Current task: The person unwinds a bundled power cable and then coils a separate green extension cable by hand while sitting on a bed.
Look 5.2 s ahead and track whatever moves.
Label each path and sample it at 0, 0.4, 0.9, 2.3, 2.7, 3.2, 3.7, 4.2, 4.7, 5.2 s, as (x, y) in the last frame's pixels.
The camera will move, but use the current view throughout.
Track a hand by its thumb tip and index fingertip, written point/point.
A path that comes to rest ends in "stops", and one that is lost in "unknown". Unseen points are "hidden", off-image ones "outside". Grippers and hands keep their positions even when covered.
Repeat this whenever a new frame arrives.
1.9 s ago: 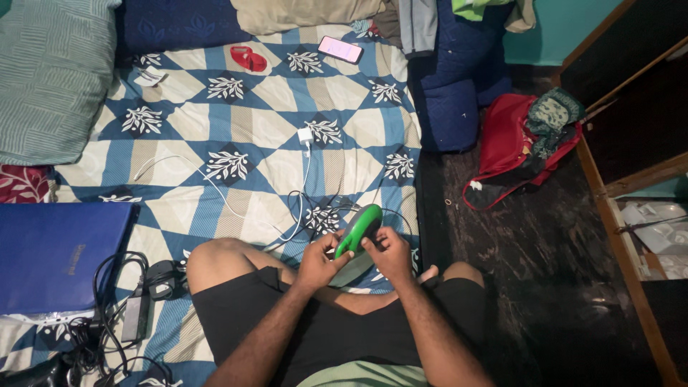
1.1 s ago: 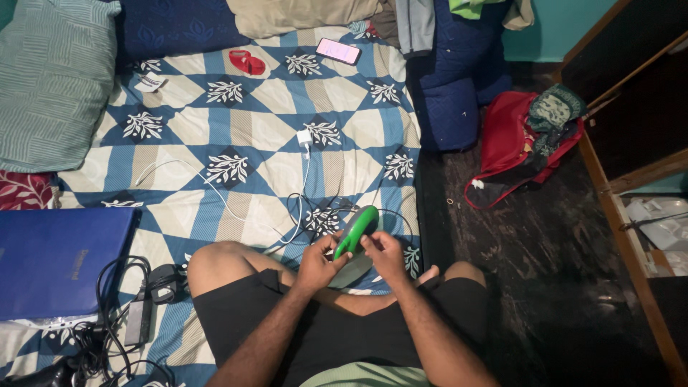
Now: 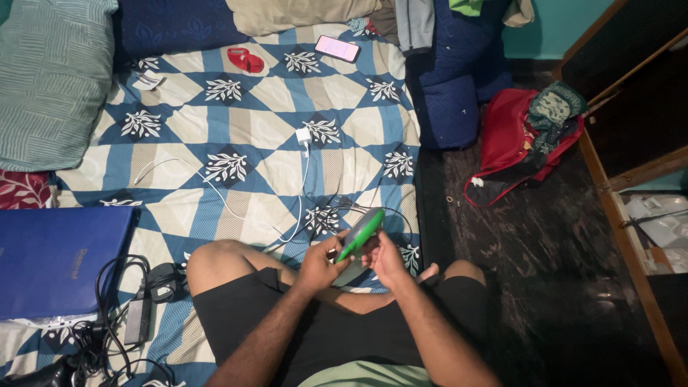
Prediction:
left hand: (352, 258)/(340, 254) (352, 254)/(340, 252) (348, 249)/(335, 250) (350, 254)/(340, 254) (350, 256)/(339, 254) (349, 259)/(339, 255) (343, 244)/(329, 249) (346, 247)/(332, 252) stops
right hand: (381, 230)/(369, 241) (379, 230)/(368, 241) (361, 241)/(371, 236) (359, 249)/(372, 235) (363, 245)/(374, 241) (379, 234)/(368, 239) (355, 246)/(365, 237) (356, 245)/(369, 238) (355, 245)/(368, 241) (361, 240)/(370, 244)

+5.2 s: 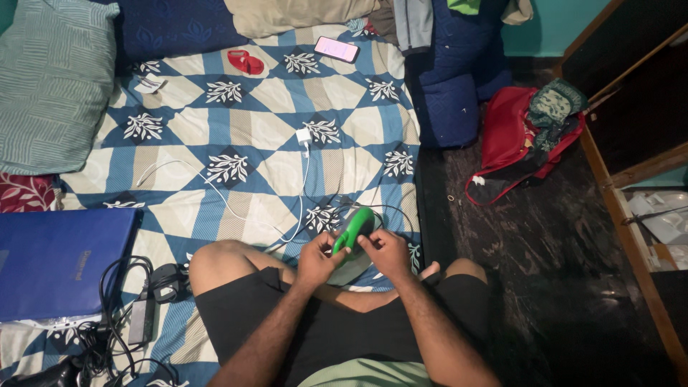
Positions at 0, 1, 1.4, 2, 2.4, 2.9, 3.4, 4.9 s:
right hand: (361, 239)/(371, 244) (358, 246)/(367, 236) (359, 245)/(370, 237) (371, 234)/(370, 241) (381, 230)/(375, 245) (355, 250)/(366, 228) (355, 245)/(369, 234) (355, 248)/(371, 224)

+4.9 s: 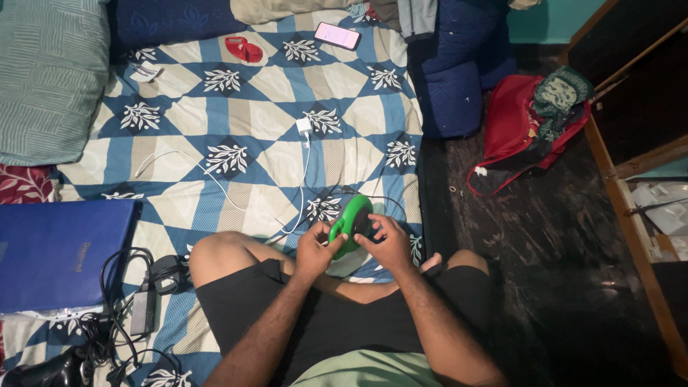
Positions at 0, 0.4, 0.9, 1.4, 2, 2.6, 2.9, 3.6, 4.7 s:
green extension cord reel: (354, 223) (357, 225) (346, 208) (315, 184) (90, 113) (289, 164) (336, 211) (348, 223) (349, 214)
left hand: (345, 236)/(333, 240) (338, 231)/(332, 236) (317, 220)/(320, 217) (279, 211)/(288, 201) (115, 246)/(137, 208) (275, 193)/(270, 195) (324, 227)/(315, 231) (336, 238)/(325, 240) (338, 237)/(325, 239)
right hand: (355, 239)/(371, 215) (367, 227)/(379, 203) (357, 240)/(352, 231) (343, 252)/(352, 218) (352, 233)/(354, 247) (398, 207)/(398, 205) (358, 228)/(367, 211) (351, 240)/(366, 213) (364, 221)/(358, 232)

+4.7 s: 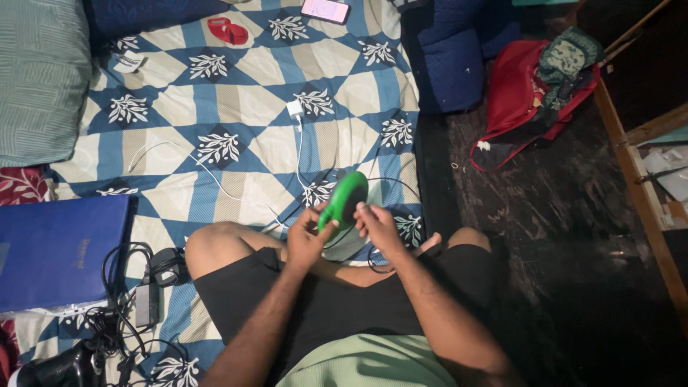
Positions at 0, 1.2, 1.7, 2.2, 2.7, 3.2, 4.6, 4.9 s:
green extension cord reel: (347, 200) (356, 208) (345, 205) (349, 209) (353, 206) (366, 212) (327, 221) (330, 224)
left hand: (337, 224)/(323, 226) (345, 237)/(333, 233) (336, 224)/(323, 226) (337, 223)/(324, 225) (348, 236)/(330, 231) (352, 250)/(351, 238) (311, 209)/(327, 204) (316, 209)/(333, 210)
right hand: (363, 206)/(357, 217) (375, 202)/(360, 223) (350, 221)/(361, 204) (350, 224)/(365, 200) (361, 211)/(370, 209) (377, 211)/(363, 211) (341, 237)/(333, 214) (345, 232)/(335, 212)

